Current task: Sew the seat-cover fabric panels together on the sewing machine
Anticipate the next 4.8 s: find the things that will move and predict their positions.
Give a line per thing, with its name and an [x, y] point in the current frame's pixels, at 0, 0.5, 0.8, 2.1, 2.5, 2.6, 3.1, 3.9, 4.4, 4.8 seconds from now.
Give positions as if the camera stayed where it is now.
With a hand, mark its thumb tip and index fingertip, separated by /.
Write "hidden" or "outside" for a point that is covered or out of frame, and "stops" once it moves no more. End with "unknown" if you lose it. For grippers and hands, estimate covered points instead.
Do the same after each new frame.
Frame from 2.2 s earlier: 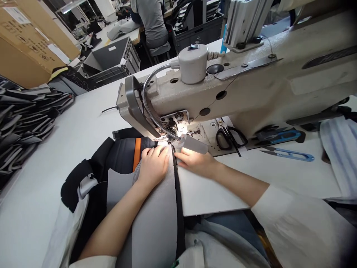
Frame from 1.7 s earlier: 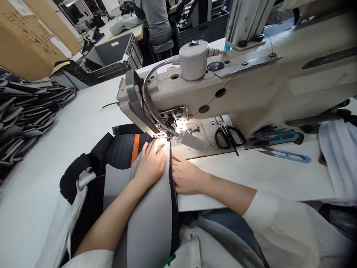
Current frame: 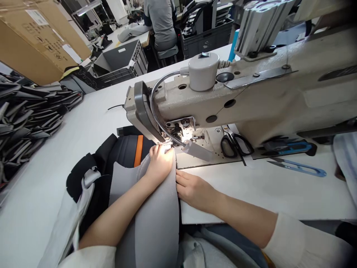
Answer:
gray and black seat-cover panels: [150, 205] [150, 200] [149, 207] [143, 209] [141, 216] [141, 217] [139, 216] [133, 205] [136, 207] [139, 211]
light gray strip with black edge: [241, 147] [241, 147] [246, 166] outside outside outside outside [189, 219] [182, 202] [183, 208]
left hand: [170, 155]/[172, 155] [171, 159]/[173, 153] [170, 159]/[172, 154] [175, 210]/[185, 202] [186, 219]/[188, 217] [186, 224]/[189, 223] outside outside outside [159, 163]/[166, 155]
right hand: [175, 189]/[176, 190] [238, 172]/[233, 164] [241, 186]/[248, 175] [182, 267]/[169, 263] outside/[190, 262] outside outside [176, 209]/[173, 173] [172, 196]/[171, 167] [175, 191]/[172, 168]

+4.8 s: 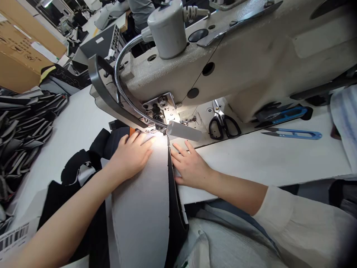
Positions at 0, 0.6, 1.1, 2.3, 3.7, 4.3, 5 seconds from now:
gray and black seat-cover panels: [137, 199] [147, 196] [147, 197] [145, 195] [146, 201] [147, 202] [149, 200]
light gray strip with black edge: [180, 190] [181, 188] [180, 187] [181, 187] [175, 180] [178, 187] [178, 190]
left hand: [151, 152]/[158, 142] [161, 148]/[161, 139] [162, 148]/[161, 140] [163, 145]/[162, 153] [164, 152]/[166, 144] stops
right hand: [172, 176]/[167, 155] [173, 178]/[168, 154] [172, 174]/[169, 153] [173, 177]/[169, 153] [174, 202]/[182, 206] [176, 197]/[169, 169] [174, 191]/[170, 170]

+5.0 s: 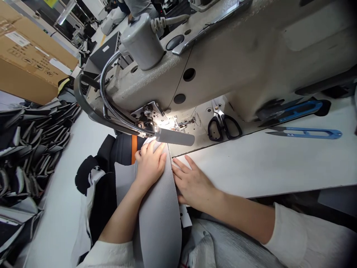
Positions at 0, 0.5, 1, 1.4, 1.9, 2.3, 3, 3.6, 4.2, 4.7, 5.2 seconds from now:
gray and black seat-cover panels: [148, 203] [146, 203] [147, 205] [150, 205] [129, 223] [146, 209] [144, 209] [146, 208] [145, 197] [146, 199] [142, 202]
light gray strip with black edge: [179, 192] [176, 189] [178, 189] [181, 188] [168, 184] [176, 180] [179, 190] [179, 190] [177, 174] [176, 171] [176, 176]
left hand: [163, 154]/[164, 144] [160, 151]/[163, 143] [167, 152]/[165, 143] [164, 151]/[165, 144] [159, 146]/[165, 143] [161, 151]/[165, 143] [162, 149]/[165, 143] [163, 152]/[165, 144] [163, 146]/[165, 144] [174, 174]/[165, 150] [172, 178]/[164, 148]
right hand: [173, 194]/[169, 173] [170, 196]/[174, 200] [177, 193]/[180, 200] [181, 223]/[183, 225] [144, 255]/[156, 258] [170, 221]/[177, 225] outside [175, 241]/[177, 244] [169, 203]/[166, 201] [175, 217]/[174, 211] [173, 210]/[177, 214]

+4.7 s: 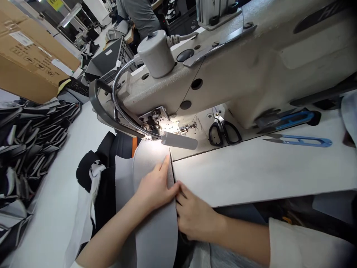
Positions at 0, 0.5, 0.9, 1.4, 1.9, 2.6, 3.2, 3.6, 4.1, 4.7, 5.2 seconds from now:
gray and black seat-cover panels: [146, 203] [143, 205] [142, 207] [140, 205] [144, 202] [144, 207] [138, 184] [140, 180] [136, 187] [139, 203] [140, 186]
light gray strip with black edge: [176, 175] [177, 180] [176, 173] [177, 183] [179, 180] [178, 179] [173, 163] [175, 165] [177, 167] [176, 175] hidden
left hand: [175, 178]/[167, 153] [173, 182]/[166, 151] [168, 179]/[170, 153] [159, 181]/[160, 151] [171, 172]/[167, 154] [164, 174]/[167, 150] [162, 156]/[170, 154] [167, 150]/[172, 155] [167, 201]/[162, 169] [147, 165]/[153, 160] [146, 147]/[153, 147]
right hand: [175, 221]/[174, 215] [174, 214]/[177, 218] [172, 197]/[179, 202] [171, 157]/[170, 159] [176, 192]/[180, 188] [177, 191]/[176, 193] [171, 169]/[168, 171] [172, 163]/[168, 165] [182, 223]/[169, 221] [180, 214]/[169, 215] [181, 170]/[170, 171]

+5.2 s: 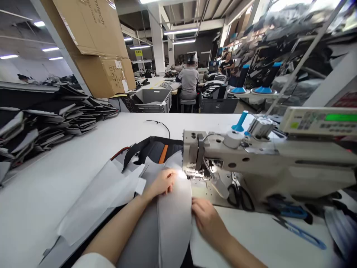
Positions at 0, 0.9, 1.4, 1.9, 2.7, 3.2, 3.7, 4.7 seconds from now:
gray and black seat-cover panels: [156, 212] [158, 205] [159, 194] [153, 193] [153, 216] [157, 218] [166, 222] [166, 225]
light gray strip with black edge: hidden hidden hidden [191, 208] [190, 233] [192, 229] [194, 213] [196, 225]
left hand: [175, 177]/[178, 180] [173, 176]/[175, 177] [176, 179]/[179, 181] [173, 164]/[176, 167] [189, 204]/[187, 188] [182, 206]/[185, 187] [190, 204]/[197, 190] [185, 211]/[196, 193]
right hand: [200, 214]/[189, 210] [187, 233]/[180, 211] [190, 223]/[180, 206] unknown

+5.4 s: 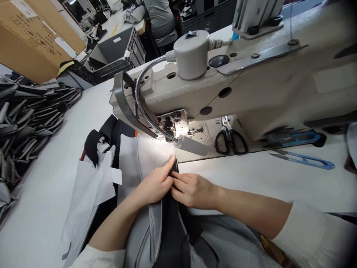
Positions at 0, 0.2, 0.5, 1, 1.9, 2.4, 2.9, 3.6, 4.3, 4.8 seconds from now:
gray and black seat-cover panels: [139, 199] [138, 192] [136, 184] [136, 176] [136, 190] [133, 195] [135, 193] [134, 187] [139, 185] [131, 187]
left hand: [167, 177]/[174, 155] [167, 175]/[172, 154] [164, 166]/[173, 150] [165, 159]/[172, 149] [157, 183]/[165, 163] [158, 181]/[167, 163] [160, 180]/[169, 163] [162, 174]/[168, 154] [165, 155]/[171, 148] [152, 173]/[165, 154]
right hand: [177, 188]/[177, 190] [175, 184]/[176, 188] [173, 176]/[170, 177] [175, 168]/[173, 168] [178, 186]/[180, 181] [173, 192]/[174, 195] [180, 185]/[180, 186] [191, 185]/[172, 182] [186, 165]/[172, 162] unknown

